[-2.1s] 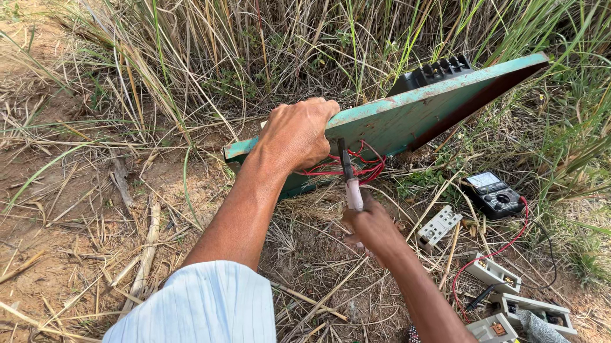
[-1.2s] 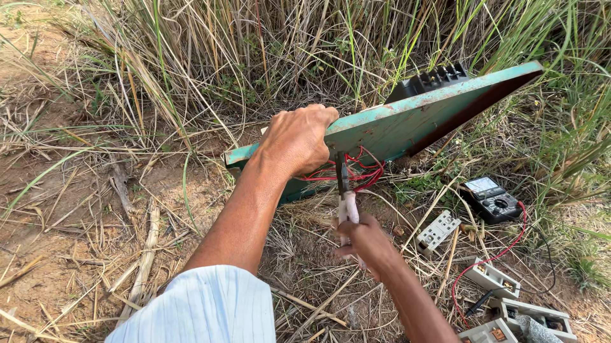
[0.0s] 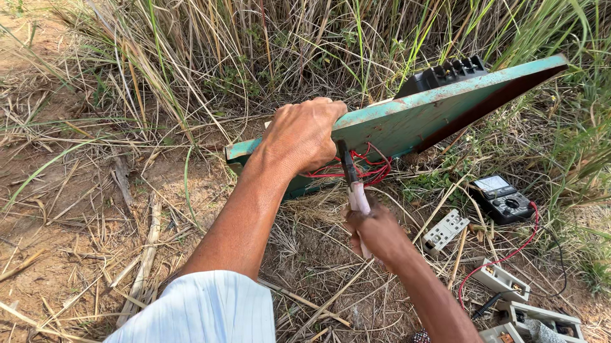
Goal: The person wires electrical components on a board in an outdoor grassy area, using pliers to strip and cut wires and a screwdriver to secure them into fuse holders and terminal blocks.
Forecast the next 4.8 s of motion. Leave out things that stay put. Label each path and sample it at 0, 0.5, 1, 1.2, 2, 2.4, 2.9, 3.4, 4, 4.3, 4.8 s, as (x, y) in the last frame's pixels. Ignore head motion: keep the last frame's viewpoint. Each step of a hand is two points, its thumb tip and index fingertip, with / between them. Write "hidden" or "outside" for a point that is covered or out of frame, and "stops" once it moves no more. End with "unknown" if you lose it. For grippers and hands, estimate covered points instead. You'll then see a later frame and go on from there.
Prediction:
right hand: (352, 219)/(350, 219) (347, 221)/(341, 211) (340, 209)/(341, 207) (357, 204)/(331, 202) (344, 213)/(346, 206) (338, 211)/(343, 213) (342, 218)/(348, 207) (340, 213)/(347, 215) (357, 205)/(327, 208) (348, 211)/(347, 204) (346, 216)/(352, 214)

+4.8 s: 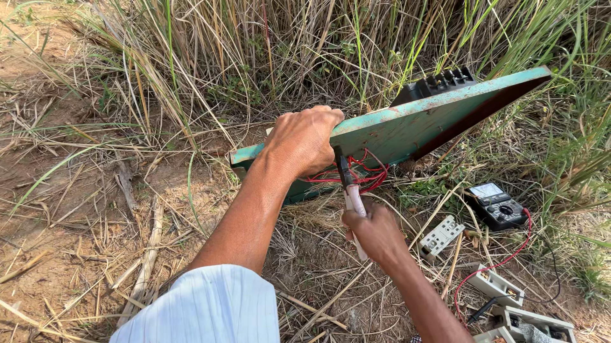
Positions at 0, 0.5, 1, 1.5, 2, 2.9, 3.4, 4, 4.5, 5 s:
green metal panel board with electrical components: (391, 132) (392, 130) (386, 125) (379, 121) stops
pliers with pale pink handles: (350, 191) (355, 190) (348, 187) (348, 184) (349, 182) (350, 179) (351, 176) (351, 178) (345, 184) (347, 179)
left hand: (323, 150)/(337, 123) (325, 142)/(350, 113) (299, 154)/(322, 115) (319, 174)/(317, 105) (318, 172)/(321, 106) (311, 172)/(320, 108) (310, 171)/(321, 107) (305, 168)/(323, 109) (301, 170)/(321, 112) (300, 166)/(323, 107)
right hand: (349, 220)/(355, 218) (344, 216)/(355, 228) (350, 206)/(331, 203) (345, 204)/(344, 196) (338, 204)/(344, 208) (344, 198)/(346, 194) (339, 194)/(355, 187) (340, 203)/(357, 196) (347, 195)/(333, 197) (337, 202)/(359, 172)

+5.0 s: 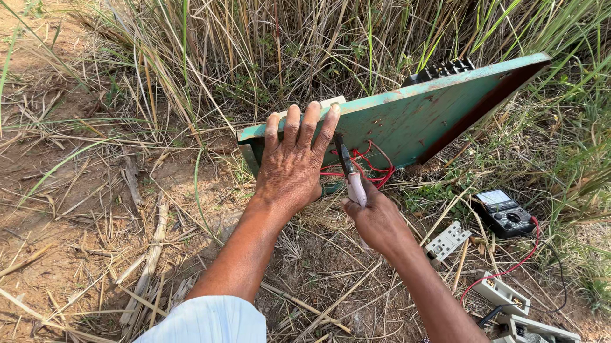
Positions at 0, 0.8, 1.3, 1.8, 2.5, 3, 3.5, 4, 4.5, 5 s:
left hand: (307, 165)/(333, 107) (307, 165)/(335, 109) (311, 168)/(331, 108) (308, 166)/(333, 110) (307, 178)/(332, 112) (308, 177)/(334, 113) (312, 175)/(336, 111) (315, 174)/(335, 112) (307, 172)/(335, 113) (305, 182)/(335, 118)
right hand: (343, 203)/(365, 173) (346, 204)/(340, 203) (345, 203)/(334, 201) (342, 202)/(356, 197) (345, 206)/(359, 189) (341, 205)/(365, 184) (344, 204)/(345, 203) (349, 201)/(341, 203) (343, 208)/(349, 199) (354, 201)/(341, 201)

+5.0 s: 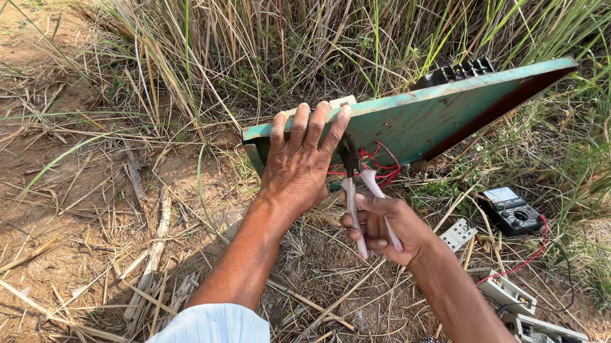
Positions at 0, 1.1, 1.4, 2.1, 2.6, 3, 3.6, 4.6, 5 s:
green metal panel board with electrical components: (399, 124) (397, 123) (400, 123) (396, 124) (399, 124) (399, 123) (400, 124) (390, 194) (393, 234)
pliers with pale pink handles: (358, 183) (359, 179) (361, 180) (362, 182) (360, 180) (360, 180) (359, 185) (523, 325) (537, 335)
left hand: (310, 178)/(342, 113) (315, 175)/(343, 110) (313, 171)/(343, 111) (317, 178)/(341, 114) (315, 177)/(344, 113) (315, 169)/(343, 112) (313, 166)/(343, 110) (327, 219)/(328, 212) (348, 289)/(349, 260)
right hand: (360, 198)/(346, 198) (347, 201)/(368, 187) (347, 205)/(366, 194) (350, 199)/(355, 194) (347, 202)/(364, 199) (351, 202)/(367, 198) (355, 203)/(349, 205) outside/(534, 324) outside/(546, 338)

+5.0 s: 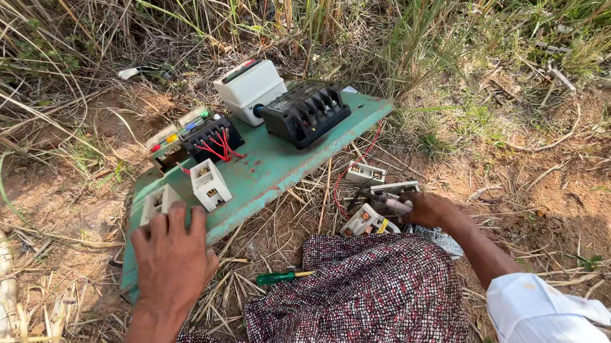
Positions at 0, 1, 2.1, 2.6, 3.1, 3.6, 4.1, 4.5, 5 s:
green metal panel board with electrical components: (243, 171) (244, 188) (239, 186) (244, 176) stops
pliers with pale pink handles: (391, 203) (403, 212) stops
white ceramic fuse holder with brass clips: (366, 173) (366, 173) (402, 122) (319, 183) (329, 193) (349, 183) (349, 186) (345, 186) (321, 187)
left hand: (204, 249)/(194, 220) (220, 294)/(223, 257) (230, 271)/(224, 263) (317, 191)/(297, 179) (314, 190)/(317, 183) (331, 179)/(338, 177) (332, 178)/(341, 177) (327, 179)/(337, 177) (303, 176)/(315, 174)
right hand: (398, 221)/(399, 201) (403, 180)/(408, 190) (402, 139)/(405, 127) (328, 202)/(329, 174) (403, 174)/(405, 177) (400, 176)/(409, 184) (423, 156)/(416, 158) (396, 176)/(403, 181) (393, 158)/(396, 157)

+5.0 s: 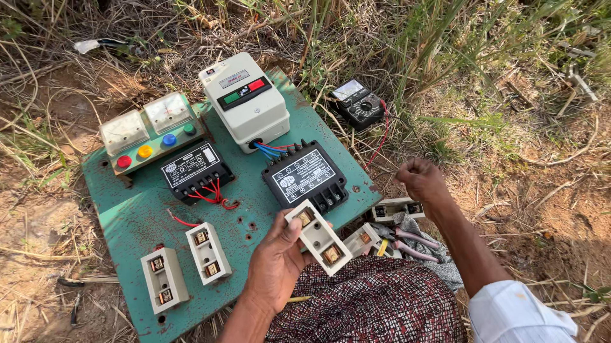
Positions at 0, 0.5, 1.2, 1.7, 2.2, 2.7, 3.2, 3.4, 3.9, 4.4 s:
white ceramic fuse holder with brass clips: (318, 237) (283, 285) (259, 286) (282, 244) (245, 273) (226, 275) stops
left hand: (295, 215)/(309, 207) (285, 259)/(288, 249) (294, 280)/(288, 276) (250, 230)/(278, 216) (215, 252)/(243, 235) (200, 258)/(221, 247) (207, 251)/(222, 249) (209, 252)/(224, 248) (205, 253)/(220, 247) (203, 255)/(220, 243)
right hand: (398, 177)/(401, 175) (363, 181)/(361, 198) (360, 177)/(363, 177) (389, 162)/(389, 169) (304, 244)/(294, 235) (233, 265)/(231, 257) (232, 274)/(219, 260) (235, 272)/(229, 260) (234, 273)/(228, 258) (235, 271)/(225, 256)

